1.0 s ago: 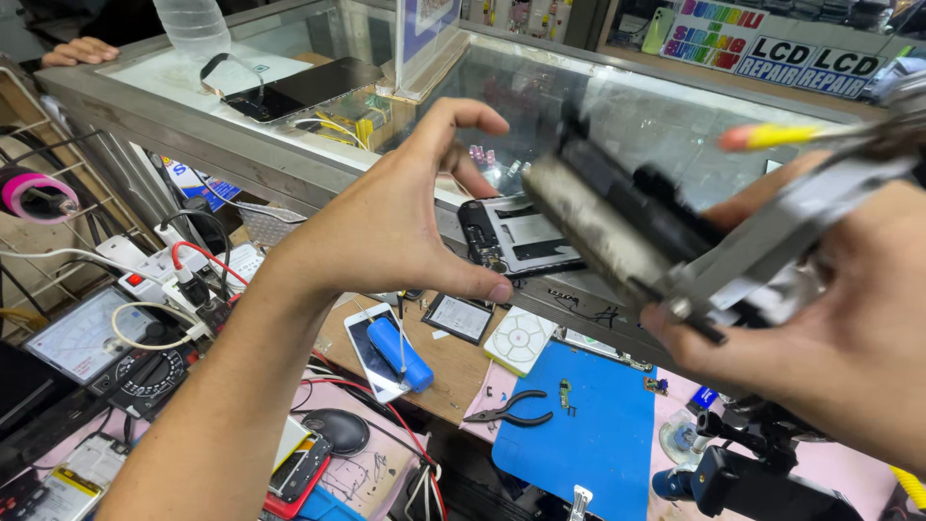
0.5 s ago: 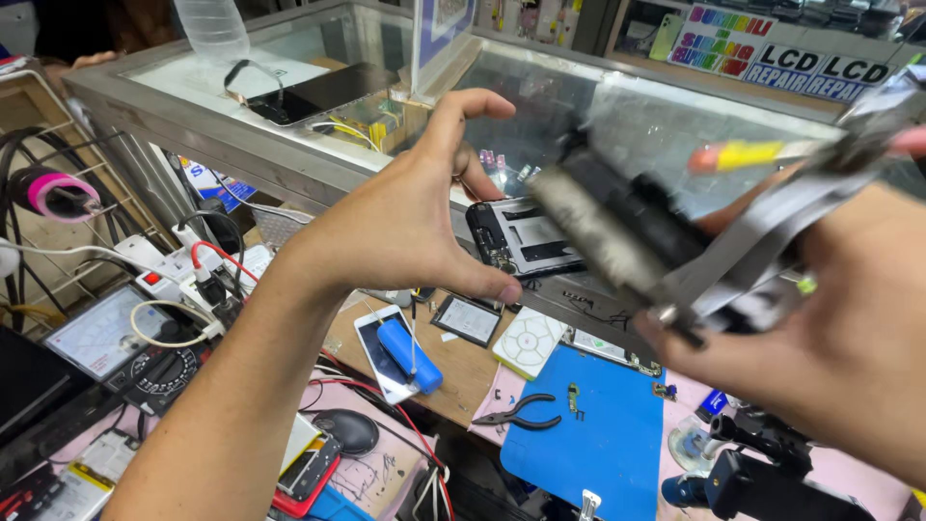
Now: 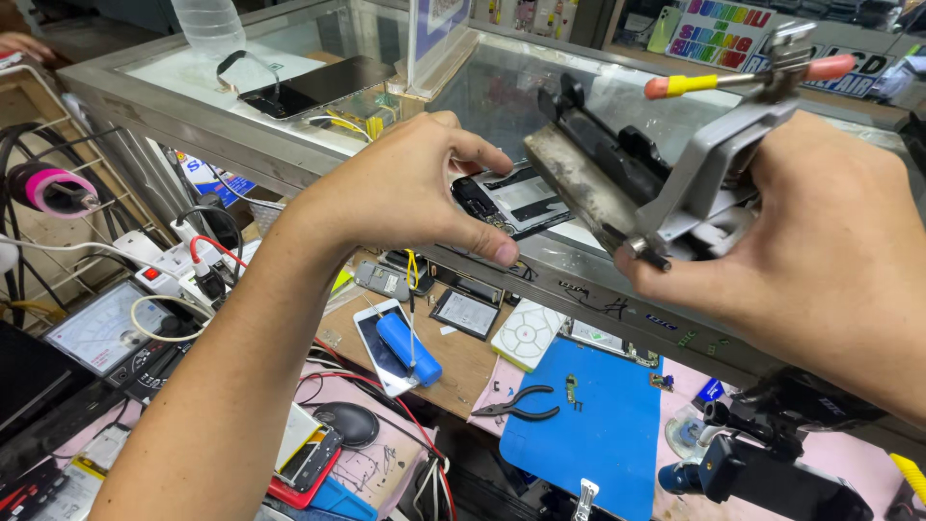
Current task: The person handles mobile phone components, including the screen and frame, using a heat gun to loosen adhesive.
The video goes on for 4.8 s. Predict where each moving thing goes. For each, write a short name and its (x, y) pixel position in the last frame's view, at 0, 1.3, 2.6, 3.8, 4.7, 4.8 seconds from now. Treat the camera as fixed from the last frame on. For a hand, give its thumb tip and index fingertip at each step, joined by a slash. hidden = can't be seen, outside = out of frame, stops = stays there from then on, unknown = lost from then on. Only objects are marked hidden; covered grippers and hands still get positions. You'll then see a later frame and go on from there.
gray metal clamp press with yellow-orange handle: (666, 177) (643, 189) (758, 85) (683, 179) (623, 146) (638, 173)
black and silver phone frame: (527, 200) (509, 206) (568, 193) (524, 192) (525, 201) (520, 199)
left hand: (504, 265)/(501, 171) (500, 267)/(485, 165) (486, 233)/(507, 155) (505, 257)/(486, 172) (509, 264)/(481, 99) (514, 260)/(481, 89)
right hand: (639, 252)/(676, 151) (629, 246)/(658, 184) (742, 136)/(723, 120) (658, 239)/(701, 148) (602, 226)/(636, 157) (602, 231)/(638, 160)

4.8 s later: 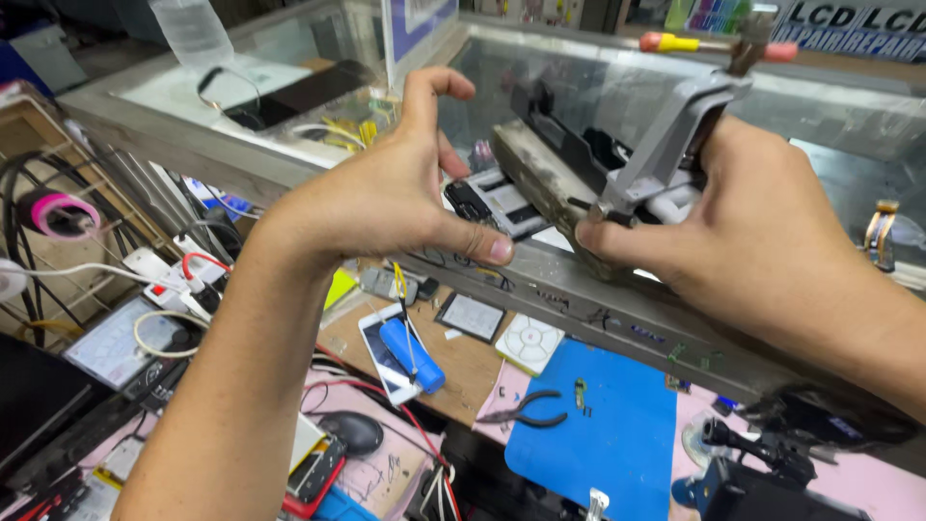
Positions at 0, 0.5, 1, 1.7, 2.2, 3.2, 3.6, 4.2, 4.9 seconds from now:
gray metal clamp press with yellow-orange handle: (629, 171) (678, 185) (673, 194) (684, 174) (683, 181) (717, 159) (724, 171) (745, 145) hidden
black and silver phone frame: (509, 201) (522, 201) (520, 200) (525, 199) (528, 202) (532, 190) (532, 196) (540, 205) outside
left hand: (504, 265)/(467, 90) (509, 267)/(453, 45) (506, 267)/(444, 39) (507, 270)/(454, 46) (501, 266)/(469, 103) (497, 260)/(491, 166) (492, 264)/(490, 180) (460, 241)/(482, 186) unknown
right hand: (593, 233)/(630, 157) (674, 290)/(711, 169) (669, 278)/(686, 181) (688, 287)/(706, 174) (675, 282)/(698, 166) (716, 257)/(725, 144) (710, 242)/(719, 104) (713, 185)/(781, 122) outside

